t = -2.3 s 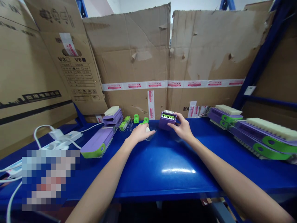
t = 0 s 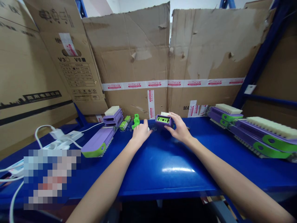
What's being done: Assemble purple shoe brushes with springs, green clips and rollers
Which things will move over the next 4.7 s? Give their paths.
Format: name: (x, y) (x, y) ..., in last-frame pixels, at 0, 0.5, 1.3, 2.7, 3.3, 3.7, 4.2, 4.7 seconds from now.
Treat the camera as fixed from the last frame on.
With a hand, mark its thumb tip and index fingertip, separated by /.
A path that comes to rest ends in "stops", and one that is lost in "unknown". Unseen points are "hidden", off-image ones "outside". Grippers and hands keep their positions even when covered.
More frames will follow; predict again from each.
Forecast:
purple shoe brush: (164, 120) (165, 126) (163, 126) (167, 126) (167, 126) (167, 126) (167, 125) (168, 124)
white roller in green holder: hidden (143, 118) (147, 124) (151, 126) stops
left hand: (152, 131)/(147, 124) (148, 118)/(145, 113) (157, 126)/(153, 121) (155, 124)/(154, 122) (156, 125)/(154, 122) (157, 136)/(155, 122) (157, 135)/(154, 119) (157, 132)/(154, 119)
right hand: (166, 126)/(166, 115) (166, 126)/(170, 107) (165, 132)/(168, 115) (171, 120)/(171, 120) (171, 120)/(173, 119) (171, 120)/(173, 119) (172, 119)/(174, 118) (173, 118)/(175, 117)

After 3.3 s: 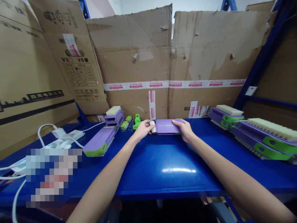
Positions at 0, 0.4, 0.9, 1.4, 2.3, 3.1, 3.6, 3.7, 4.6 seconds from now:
purple shoe brush: (168, 126) (168, 127) (168, 125) (169, 124) (169, 124) (175, 119) (173, 120) (172, 120) (173, 123)
white roller in green holder: (153, 126) (153, 127) (153, 125) (153, 125) (154, 125) (161, 115) (159, 117) (159, 117) (159, 121)
clear plastic roller cap: (153, 127) (153, 127) (153, 127) (153, 127) (153, 127) (153, 127) (153, 127) (154, 127) (160, 132)
left hand: (157, 125)/(155, 123) (157, 136)/(155, 122) (158, 135)/(155, 120) (158, 132)/(155, 120) (158, 132)/(155, 120) (144, 118)/(145, 113) (150, 131)/(149, 130) (153, 133)/(152, 128) (158, 134)/(155, 131)
right hand: (172, 121)/(173, 120) (172, 121)/(173, 120) (173, 120)/(175, 119) (174, 119)/(176, 118) (174, 119)/(176, 118) (181, 115)/(184, 115) (179, 116)/(181, 117) stops

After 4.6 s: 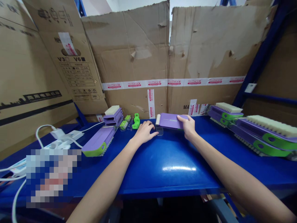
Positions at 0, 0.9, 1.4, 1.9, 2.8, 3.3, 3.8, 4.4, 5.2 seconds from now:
purple shoe brush: (173, 121) (170, 126) (169, 125) (169, 125) (169, 124) (166, 127) (164, 126) (165, 127) (167, 124)
white roller in green holder: (158, 120) (156, 127) (155, 127) (155, 126) (155, 126) (152, 123) (149, 123) (149, 123) (152, 122)
clear plastic roller cap: (159, 131) (153, 129) (154, 127) (154, 126) (154, 126) (151, 124) stops
left hand: (158, 133)/(154, 130) (156, 136)/(156, 120) (158, 135)/(158, 119) (159, 134)/(158, 120) (161, 134)/(159, 118) (154, 120)/(154, 115) (149, 120)/(152, 116) (150, 122)/(153, 117) (160, 127)/(153, 116)
right hand: (177, 116)/(180, 116) (174, 119)/(176, 119) (173, 119)/(175, 118) (174, 119)/(176, 117) (175, 117)/(176, 116) (170, 121)/(168, 121) (169, 120)/(168, 121) (169, 121)/(169, 121) (178, 113)/(174, 113)

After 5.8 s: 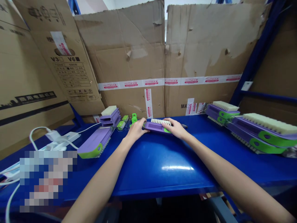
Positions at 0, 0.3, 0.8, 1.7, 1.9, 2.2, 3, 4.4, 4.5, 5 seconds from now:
purple shoe brush: (158, 126) (159, 127) (155, 129) (82, 126) (85, 135) (90, 134) (92, 135) (89, 135) stops
purple shoe brush: (110, 113) (110, 113) (110, 113) (110, 113) (110, 113) (110, 113) (110, 113) (114, 107) (117, 102) (160, 119)
clear plastic roller cap: (145, 125) hidden hidden (107, 116) (106, 124) (109, 124) (109, 125) hidden hidden hidden
left hand: (149, 131)/(147, 123) (148, 130)/(148, 120) (162, 129)/(149, 120) (91, 132)/(64, 120) (90, 137)/(67, 129) (95, 137)/(75, 130) (101, 138)/(72, 128) (119, 110)/(106, 102) (122, 107)/(109, 98) (162, 124)/(153, 113)
right hand: (162, 124)/(162, 121) (161, 126)/(162, 120) (165, 120)/(163, 118) (163, 124)/(162, 120) (163, 124)/(161, 120) (163, 124)/(161, 120) (163, 124)/(162, 120) (159, 129)/(165, 138) (159, 129)/(166, 138) (167, 121)/(169, 127)

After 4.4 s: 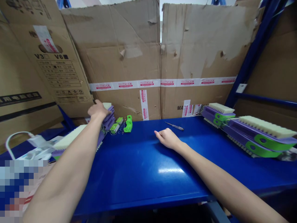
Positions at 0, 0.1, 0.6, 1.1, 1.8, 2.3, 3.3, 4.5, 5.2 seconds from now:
purple shoe brush: (107, 109) (110, 103) (156, 121) (153, 127) (151, 127) (151, 126) (154, 126) (162, 120) (161, 120)
green plastic clip: (128, 127) (128, 127) (128, 127) (128, 127) (128, 127) (128, 127) (135, 128) (141, 129) (141, 129)
left hand: (113, 112)/(98, 103) (116, 108)/(101, 99) (158, 127)/(149, 115) (151, 136)/(148, 120) (136, 122)/(133, 121) (127, 122)/(124, 123) (141, 131)/(139, 119) (129, 124)/(127, 123) (119, 130)/(119, 128)
right hand: (155, 132)/(161, 142) (155, 132)/(161, 142) (163, 123)/(165, 130) (159, 132)/(160, 119) (157, 130)/(159, 120) (157, 131)/(160, 122) (157, 134)/(161, 120) (165, 121)/(166, 119) (165, 121)/(165, 119)

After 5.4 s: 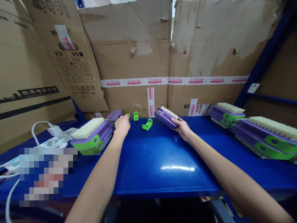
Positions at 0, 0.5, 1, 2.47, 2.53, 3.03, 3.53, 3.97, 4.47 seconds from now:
metal coil spring: (131, 110) (141, 111) hidden hidden hidden (135, 124) stops
left hand: (128, 122)/(127, 120) (137, 118)/(134, 119) (139, 126)/(139, 124) (151, 129)/(150, 130) (152, 129)/(152, 130) (157, 130)/(152, 123) unknown

